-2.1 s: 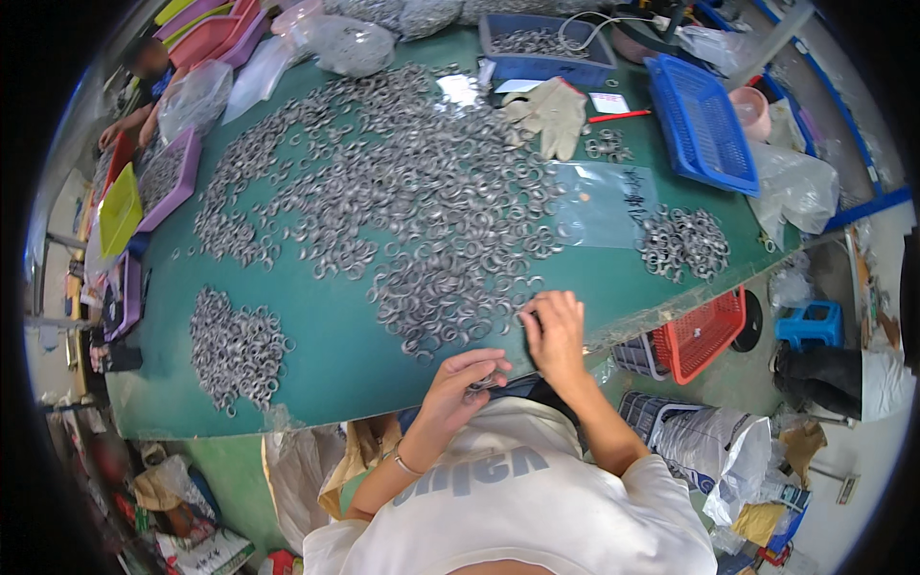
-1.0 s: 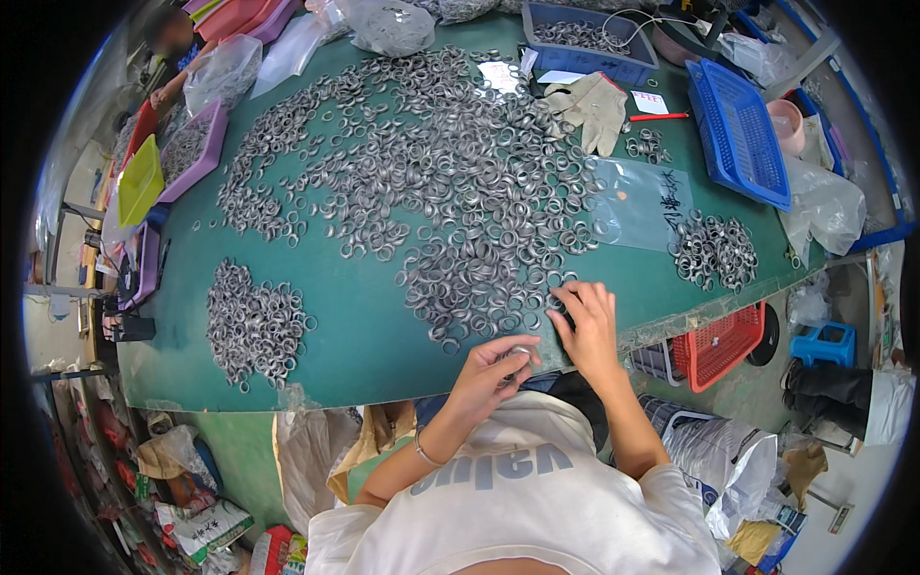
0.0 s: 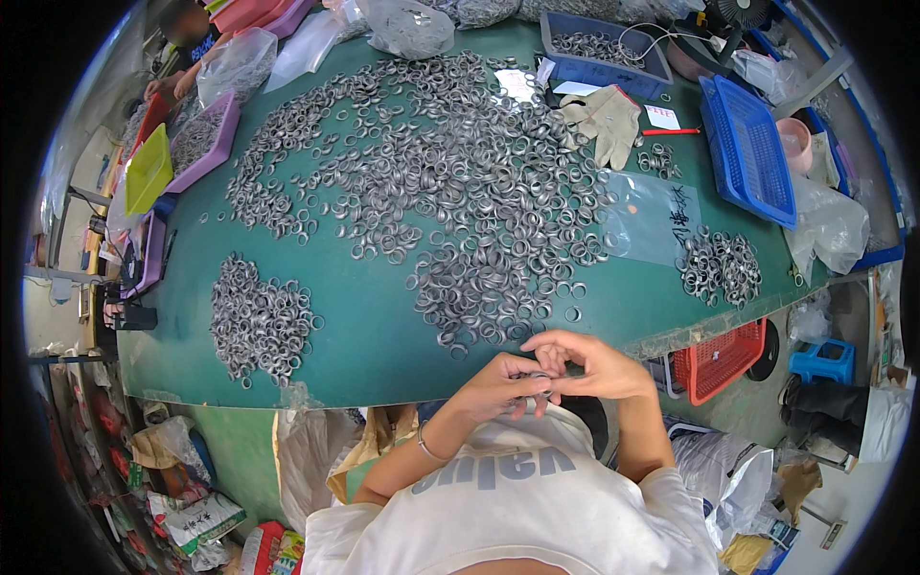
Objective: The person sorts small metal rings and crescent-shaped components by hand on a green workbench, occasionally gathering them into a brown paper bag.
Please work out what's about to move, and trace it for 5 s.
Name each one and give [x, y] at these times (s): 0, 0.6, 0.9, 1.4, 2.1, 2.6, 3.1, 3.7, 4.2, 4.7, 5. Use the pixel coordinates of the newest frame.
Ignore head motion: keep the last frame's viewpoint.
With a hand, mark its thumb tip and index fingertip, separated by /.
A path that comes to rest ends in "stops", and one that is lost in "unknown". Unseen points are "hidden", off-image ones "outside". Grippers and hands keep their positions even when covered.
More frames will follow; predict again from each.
handful of metal rings: [533, 388] [514, 381] [512, 379] [511, 365] stops
left hand: [545, 381]/[559, 383] [513, 354]/[540, 360] [516, 354]/[535, 352] [512, 338]/[531, 332] [503, 335]/[530, 327] [515, 350]/[527, 334] [515, 341]/[530, 334] [518, 349]/[527, 336] [515, 347]/[529, 348] [512, 341]/[530, 340] [512, 343]/[531, 340]
right hand: [547, 389]/[525, 351] [538, 320]/[538, 287] [557, 225]/[560, 220] [537, 341]/[537, 337] [545, 315]/[550, 307] [549, 276]/[552, 268] [534, 355]/[535, 347] [551, 310]/[546, 307] [546, 291]/[545, 287] [553, 330]/[550, 323] [549, 338]/[548, 330]

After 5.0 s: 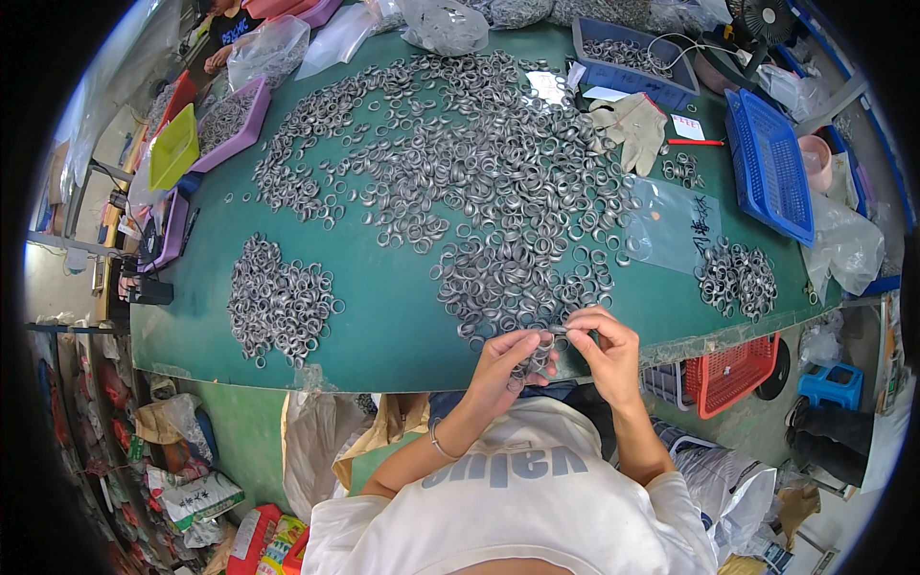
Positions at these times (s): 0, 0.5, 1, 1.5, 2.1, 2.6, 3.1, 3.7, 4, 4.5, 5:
handful of metal rings: [532, 361] [532, 367] [352, 320] [304, 303] hidden hidden hidden hidden hidden hidden hidden
handful of metal rings: hidden hidden hidden hidden hidden [527, 346] [519, 359] [514, 357] [516, 354] [503, 362] [516, 361]
left hand: [531, 338]/[549, 336] [535, 340]/[550, 337] [370, 309]/[368, 303] [315, 297]/[305, 290] [317, 292]/[298, 283] [531, 341]/[542, 321] [525, 347]/[541, 332] [524, 355]/[535, 334] [523, 344]/[534, 328] [504, 334]/[519, 337] [514, 336]/[529, 325]
right hand: [567, 335]/[567, 328] [556, 356]/[554, 348] [598, 308]/[599, 293] [590, 301]/[592, 294] [595, 303]/[598, 298] [538, 342]/[532, 335] [579, 303]/[580, 298] [549, 300]/[549, 292] [543, 323]/[542, 323] [542, 315]/[543, 312] [528, 351]/[526, 340]

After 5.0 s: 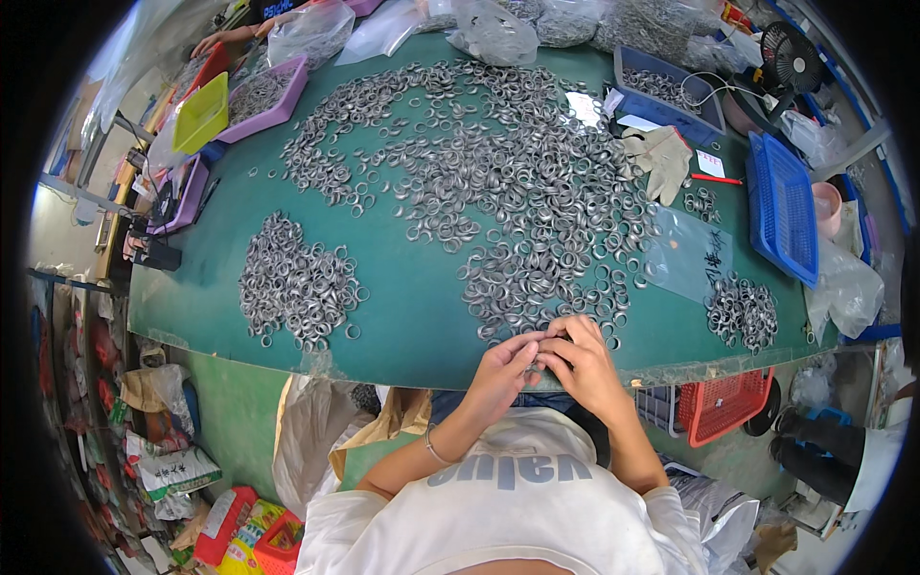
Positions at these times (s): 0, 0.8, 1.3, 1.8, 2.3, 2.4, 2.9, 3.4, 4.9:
left hand: [532, 343]/[546, 334] [538, 349]/[552, 345] [538, 359]/[553, 346] [541, 359]/[554, 351] [539, 345]/[554, 343] [541, 352]/[557, 351] [537, 351]/[555, 351] [543, 363]/[556, 357] [526, 349]/[544, 347]
right hand: [545, 359]/[544, 348] [571, 333]/[571, 328] [582, 320]/[583, 315] [584, 325]/[589, 325] [554, 365]/[554, 355] [563, 358]/[561, 346] [574, 324]/[572, 316] [554, 331]/[555, 317] [565, 326]/[563, 319]

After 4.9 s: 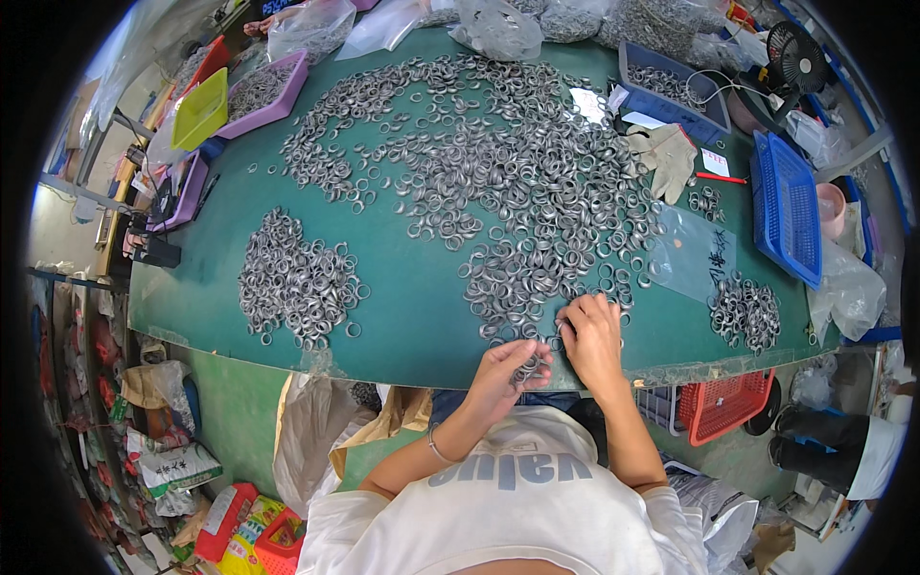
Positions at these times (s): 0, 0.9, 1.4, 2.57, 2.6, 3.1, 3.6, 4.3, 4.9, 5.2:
left hand: [528, 349]/[546, 346] [544, 358]/[561, 344] [536, 340]/[550, 335] stops
right hand: [567, 325]/[565, 319] [570, 292]/[580, 284] [550, 355]/[552, 346] [552, 344]/[559, 341] [549, 349]/[556, 346] [594, 310]/[596, 300] [575, 334]/[578, 335] [582, 309]/[586, 299] [580, 331]/[574, 326] [563, 347]/[562, 340]

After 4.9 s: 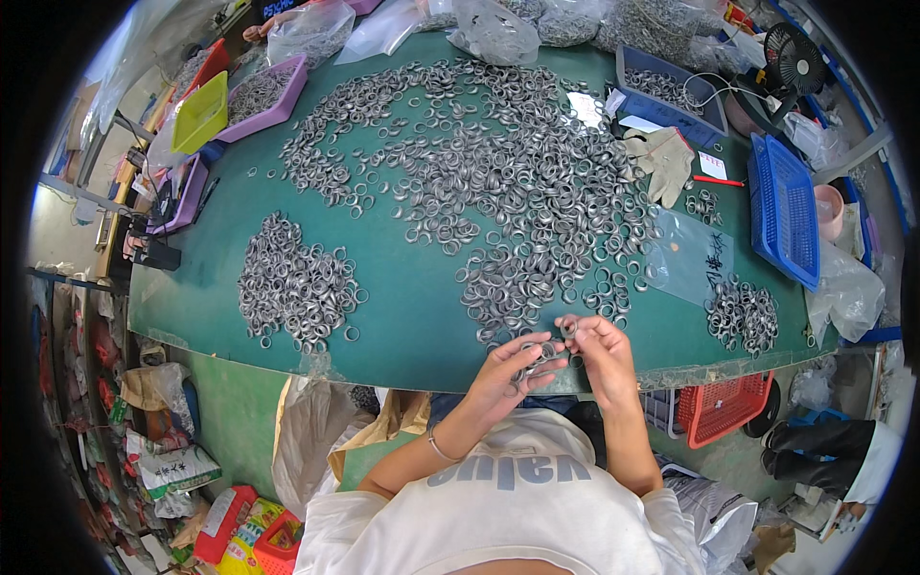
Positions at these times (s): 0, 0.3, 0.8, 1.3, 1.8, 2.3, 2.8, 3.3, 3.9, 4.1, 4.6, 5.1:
handful of metal rings: [536, 364] [534, 361] [490, 345] [326, 299] hidden hidden hidden hidden hidden hidden hidden hidden
handful of metal rings: hidden hidden hidden hidden hidden hidden [516, 358] [507, 368] [515, 373] [513, 367] [517, 377] [520, 376]
left hand: [534, 347]/[548, 334] [526, 340]/[545, 332] [484, 325]/[500, 315] [344, 294]/[340, 280] [362, 298]/[346, 277] [356, 300]/[345, 282] [524, 359]/[535, 342] [515, 357]/[531, 348] [519, 359]/[530, 359] [521, 347]/[534, 344] [525, 360]/[543, 357] [526, 358]/[545, 361]
right hand: [577, 334]/[571, 329] [559, 350]/[559, 343] [579, 309]/[585, 299] [574, 320]/[581, 315] [576, 321]/[582, 318] [588, 327]/[587, 318] [529, 370]/[529, 357] [553, 298]/[559, 296] [549, 293]/[554, 291] [551, 314]/[552, 309] [561, 297]/[561, 289] [559, 311]/[561, 304]

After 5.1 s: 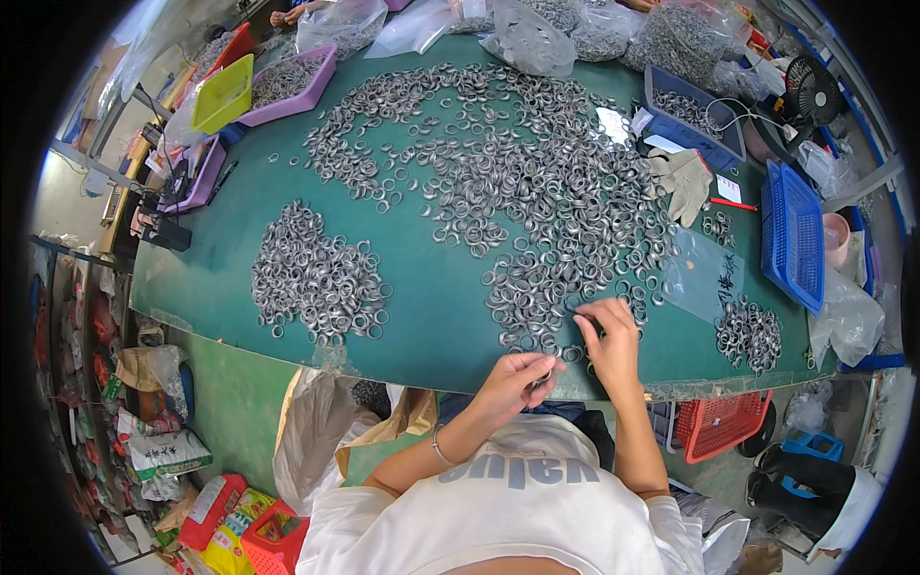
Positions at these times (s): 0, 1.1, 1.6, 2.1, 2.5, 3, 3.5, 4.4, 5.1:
left hand: [546, 363]/[563, 368] [549, 348]/[565, 346] [546, 351]/[560, 357] [542, 352]/[558, 354] [546, 357]/[557, 371] [552, 361]/[568, 355] [543, 363]/[560, 354] [543, 349]/[557, 351] [543, 343]/[558, 347]
right hand: [579, 320]/[582, 314] [591, 320]/[595, 319] [565, 355]/[563, 351] [577, 317]/[581, 312] [581, 302]/[588, 292] [595, 311]/[594, 308] [589, 300]/[595, 289] [561, 351]/[557, 339] [567, 340]/[565, 337]

